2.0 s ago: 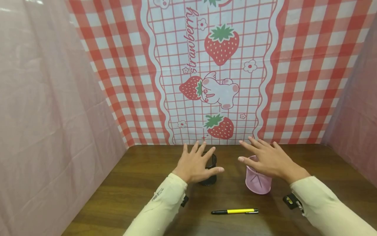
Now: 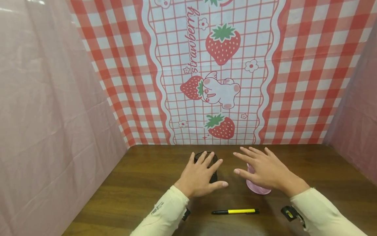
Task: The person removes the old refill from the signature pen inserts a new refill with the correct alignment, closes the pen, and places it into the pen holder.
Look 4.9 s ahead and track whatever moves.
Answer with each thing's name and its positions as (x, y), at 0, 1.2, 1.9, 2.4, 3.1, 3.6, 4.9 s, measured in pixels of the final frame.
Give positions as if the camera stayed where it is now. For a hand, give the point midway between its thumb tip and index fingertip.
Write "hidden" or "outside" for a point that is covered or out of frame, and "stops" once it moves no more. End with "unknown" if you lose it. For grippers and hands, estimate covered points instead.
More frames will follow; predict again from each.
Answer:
left hand: (227, 170) (232, 177) (234, 185) (234, 189) (232, 192) (228, 195) (228, 202)
right hand: (237, 161) (237, 172) (235, 178) (237, 180) (235, 186) (235, 188) (237, 191)

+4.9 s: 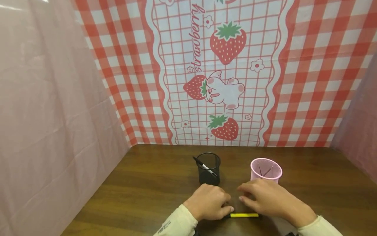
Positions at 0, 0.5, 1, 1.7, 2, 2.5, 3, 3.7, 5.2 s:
yellow and black pen: (238, 215) (238, 215) (238, 215) (238, 215) (238, 215) (238, 215) (238, 215) (237, 214) (236, 200)
left hand: (231, 206) (229, 207) (227, 204) (229, 199) (229, 199) (229, 199) (228, 199) (227, 198) (226, 192)
right hand: (241, 194) (241, 198) (243, 206) (246, 212) (246, 215) (246, 216) (246, 217) (245, 216) (246, 202)

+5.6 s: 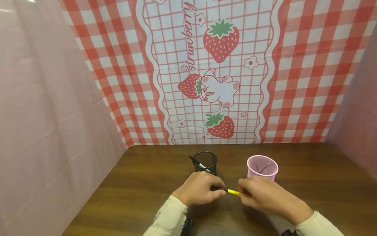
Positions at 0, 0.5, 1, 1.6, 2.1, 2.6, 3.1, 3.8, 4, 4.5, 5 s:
yellow and black pen: (234, 192) (234, 188) (232, 184) (233, 183) (234, 180) (235, 178) stops
left hand: (228, 190) (229, 187) (227, 182) (228, 182) (229, 179) (228, 176) (230, 176) (227, 174) stops
right hand: (243, 195) (244, 190) (241, 187) (237, 187) (239, 184) (239, 180) (237, 181) (237, 181) (239, 181) stops

